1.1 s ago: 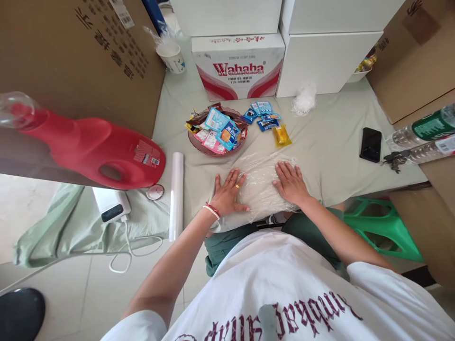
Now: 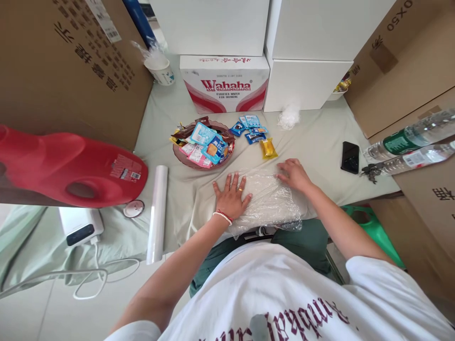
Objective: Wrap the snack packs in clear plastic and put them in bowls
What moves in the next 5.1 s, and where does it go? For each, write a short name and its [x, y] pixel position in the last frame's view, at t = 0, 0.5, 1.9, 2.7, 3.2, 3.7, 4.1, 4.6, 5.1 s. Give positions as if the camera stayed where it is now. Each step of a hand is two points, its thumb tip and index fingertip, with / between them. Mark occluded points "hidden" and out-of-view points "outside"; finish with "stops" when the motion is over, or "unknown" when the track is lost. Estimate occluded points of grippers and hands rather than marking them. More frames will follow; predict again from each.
yellow snack pack: [268, 149] [268, 149] [257, 188] [262, 192] [262, 192] [254, 191] [256, 192] [260, 192] [250, 186]
clear plastic wrap sheet: [267, 199] [265, 192] [258, 198] [261, 194] [260, 183] [254, 190] [256, 191] [267, 193] [250, 186]
right hand: [279, 172]/[278, 166] [283, 139]/[288, 145] [267, 196]/[257, 184] [287, 215]/[278, 212] [277, 164]/[277, 157] [260, 197]/[252, 198] [258, 202]/[251, 200] [281, 198]/[284, 191] [251, 183]/[251, 186]

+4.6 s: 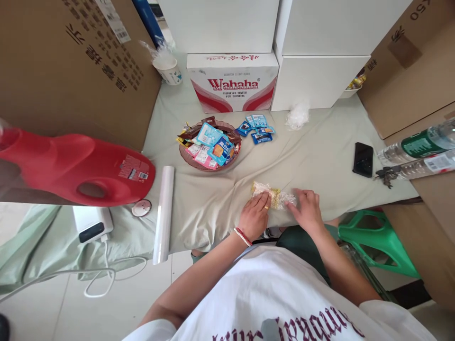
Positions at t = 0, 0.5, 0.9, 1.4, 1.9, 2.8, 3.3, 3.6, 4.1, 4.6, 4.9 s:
yellow snack pack: [266, 194] [256, 189] [259, 190] [306, 192] [321, 193] [359, 196] [283, 189] [287, 187] [324, 162] [325, 127] [325, 127]
pink translucent bowl: [209, 149] [209, 149] [209, 149] [232, 159] [248, 128] [291, 180] [288, 195] [288, 194] [332, 159] [329, 123] [329, 123]
bunch of assorted snack packs: [209, 144] [209, 144] [209, 144] [232, 155] [243, 134] [234, 139] stops
clear plastic wrap sheet: [273, 196] [256, 189] [258, 190] [306, 192] [322, 194] [359, 196] [283, 189] [287, 187] [324, 162] [325, 127] [325, 127]
left hand: [263, 213]/[273, 196] [262, 215]/[270, 203] [210, 181]/[210, 173] [232, 184]/[233, 182] [231, 124]/[229, 130] [271, 208]/[263, 206] [271, 220]/[277, 219] [217, 219]/[221, 211] [208, 215]/[208, 199] [208, 215]/[208, 201] [207, 215]/[206, 204]
right hand: [288, 202]/[291, 194] [257, 185]/[257, 189] [265, 196]/[259, 187] [309, 198]/[308, 187] [325, 201]/[331, 192] [362, 194]/[363, 189] [288, 178]/[284, 178] [308, 176]/[309, 167] [342, 169]/[346, 174] unknown

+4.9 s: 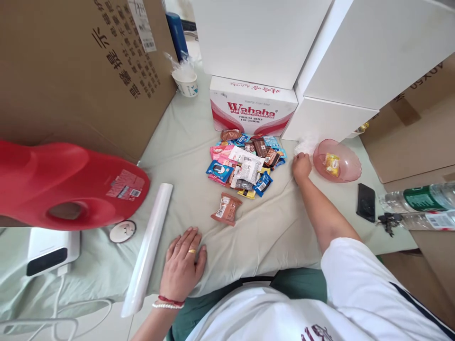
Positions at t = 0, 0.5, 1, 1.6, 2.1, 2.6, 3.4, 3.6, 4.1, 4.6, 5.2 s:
clear plastic wrap sheet: hidden hidden [285, 245] [320, 248] [280, 238] [269, 232] [270, 235] [267, 240] [266, 237] [267, 235] [272, 229]
crumpled wad of clear plastic: [306, 148] [296, 219] [275, 233] [296, 154] [291, 146] stops
left hand: [202, 247]/[204, 235] [224, 257]/[225, 249] [284, 243]/[276, 223] [306, 146]/[292, 148] [280, 238]/[276, 240] [277, 251]/[273, 237] [260, 232]/[259, 224] [261, 226]/[257, 225] [258, 222]/[255, 226] [246, 220]/[244, 228] [254, 232]/[255, 227]
right hand: [294, 157]/[295, 157] [311, 233]/[313, 231] [297, 242]/[295, 240] [339, 256]/[335, 254] [281, 254]/[272, 251] [277, 238]/[274, 231] [280, 237]/[278, 239] [280, 243]/[277, 244] [278, 249]/[283, 228] [295, 225]/[294, 229] [302, 230]/[302, 230]

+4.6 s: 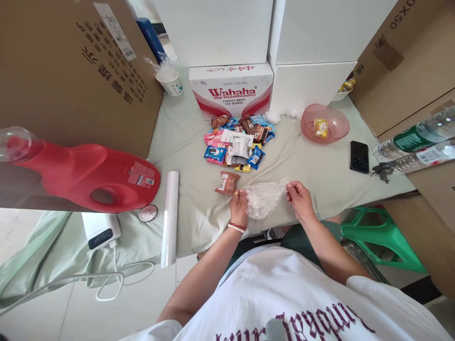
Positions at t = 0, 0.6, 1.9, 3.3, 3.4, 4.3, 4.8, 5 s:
clear plastic wrap sheet: [264, 198] [269, 193] [266, 199] [281, 194] [281, 194] [281, 196] [286, 198] [287, 201]
left hand: [243, 188]/[245, 197] [254, 199]/[254, 195] [259, 200]/[258, 209] [251, 215]/[262, 210] [249, 213]/[263, 200] [263, 222]/[256, 196] [262, 214]/[253, 193] [261, 214]/[253, 192]
right hand: [287, 185]/[288, 189] [293, 187]/[295, 189] [273, 191]/[273, 186] [297, 178]/[294, 183] [299, 178]/[296, 182] [263, 161]/[261, 160] [310, 238]/[302, 232] [323, 231]/[317, 229]

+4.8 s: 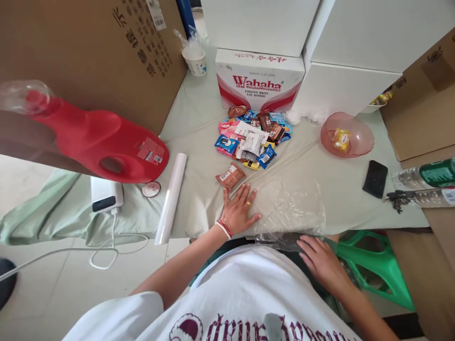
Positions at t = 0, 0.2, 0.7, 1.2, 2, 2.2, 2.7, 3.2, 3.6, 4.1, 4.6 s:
brown snack pack: [231, 177] [231, 177] [231, 177] [231, 177] [280, 187] [269, 196] [276, 197] [276, 197] [276, 197] [276, 197] [274, 195]
clear plastic wrap sheet: [290, 207] [290, 209] [284, 205] [279, 204] [281, 207] [281, 207] [281, 206] [278, 195] [284, 194] [281, 196] [274, 197]
left hand: [260, 215]/[256, 191] [260, 215]/[256, 191] [261, 209]/[264, 197] [266, 204]/[263, 187] [266, 205]/[263, 185] [256, 203]/[257, 187] [239, 234]/[256, 219] [243, 185]/[242, 184] [232, 188]/[230, 179] [263, 188]/[260, 188] [245, 183]/[243, 180]
right hand: [304, 249]/[297, 242] [319, 246]/[314, 242] [257, 223]/[250, 209] [269, 197]/[261, 195] [279, 193]/[273, 176] [270, 204]/[265, 188] [291, 241]/[287, 216] [303, 200]/[297, 199] [284, 178]/[284, 164] [279, 177]/[276, 178] [277, 180]/[272, 185]

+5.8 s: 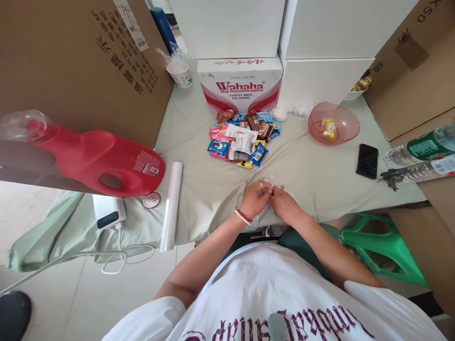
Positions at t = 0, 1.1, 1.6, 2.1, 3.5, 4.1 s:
brown snack pack: [267, 189] [260, 186] [339, 115] hidden [320, 129] [320, 129]
clear plastic wrap sheet: [267, 187] [261, 185] [339, 115] hidden [320, 129] [320, 129]
crumpled wad of clear plastic: [279, 114] [279, 114] [279, 114] [279, 114] [265, 196] [258, 197]
left hand: [267, 190]/[271, 188] [243, 212]/[251, 201] [230, 211]/[235, 205] [230, 210]/[234, 205] [255, 187]/[257, 186] [248, 190]/[244, 192]
right hand: [269, 198]/[262, 195] [250, 195]/[255, 183] [354, 113]/[349, 110] [311, 111]/[314, 114] [286, 195]/[280, 195] [298, 186]/[296, 191]

